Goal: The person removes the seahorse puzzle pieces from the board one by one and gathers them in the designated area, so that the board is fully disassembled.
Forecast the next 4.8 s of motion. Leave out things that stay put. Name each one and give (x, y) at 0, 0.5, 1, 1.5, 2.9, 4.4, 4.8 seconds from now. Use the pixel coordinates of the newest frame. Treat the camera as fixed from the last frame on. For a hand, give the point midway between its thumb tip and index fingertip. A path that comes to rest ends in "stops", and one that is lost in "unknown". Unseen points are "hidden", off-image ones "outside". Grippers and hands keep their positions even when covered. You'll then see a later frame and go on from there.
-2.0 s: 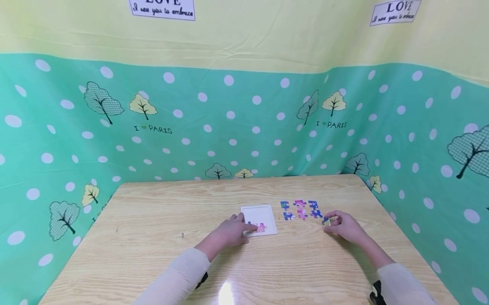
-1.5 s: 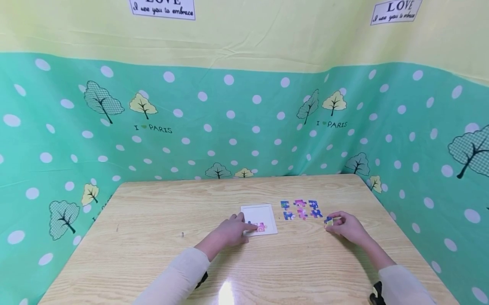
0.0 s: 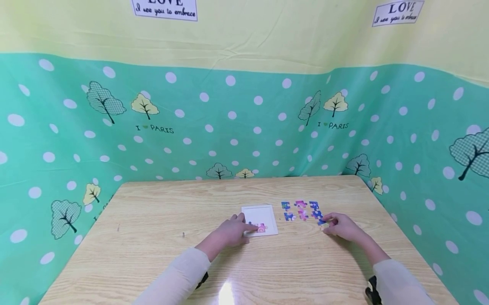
right hand: (322, 227) (320, 224) (306, 219) (287, 221) (259, 229) (260, 227) (268, 227)

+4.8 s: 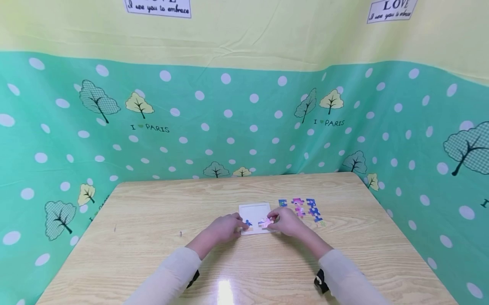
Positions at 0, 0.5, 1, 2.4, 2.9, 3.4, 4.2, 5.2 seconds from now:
pink puzzle piece: (265, 224) (280, 222) (294, 222) (303, 224) stops
right hand: (265, 225) (280, 224) (294, 223) (299, 223) (278, 221) (261, 223) (247, 228) (247, 228)

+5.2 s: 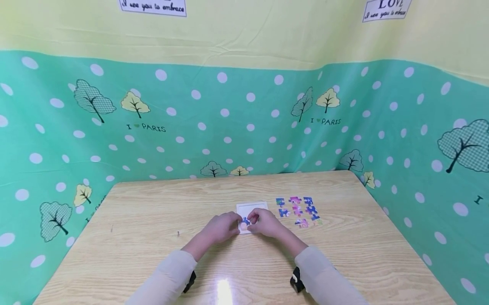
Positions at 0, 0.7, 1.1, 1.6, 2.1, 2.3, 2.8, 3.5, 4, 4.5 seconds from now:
blue and peach puzzle piece: (245, 223) (244, 223) (248, 223) (262, 222) (280, 222) (284, 222) stops
left hand: (237, 227) (237, 228) (237, 228) (237, 230) (237, 231) (237, 231) (237, 231) (237, 231) (183, 195) unknown
right hand: (245, 227) (242, 223) (245, 222) (260, 220) (278, 221) (283, 221) (286, 224) (292, 215) (338, 174) unknown

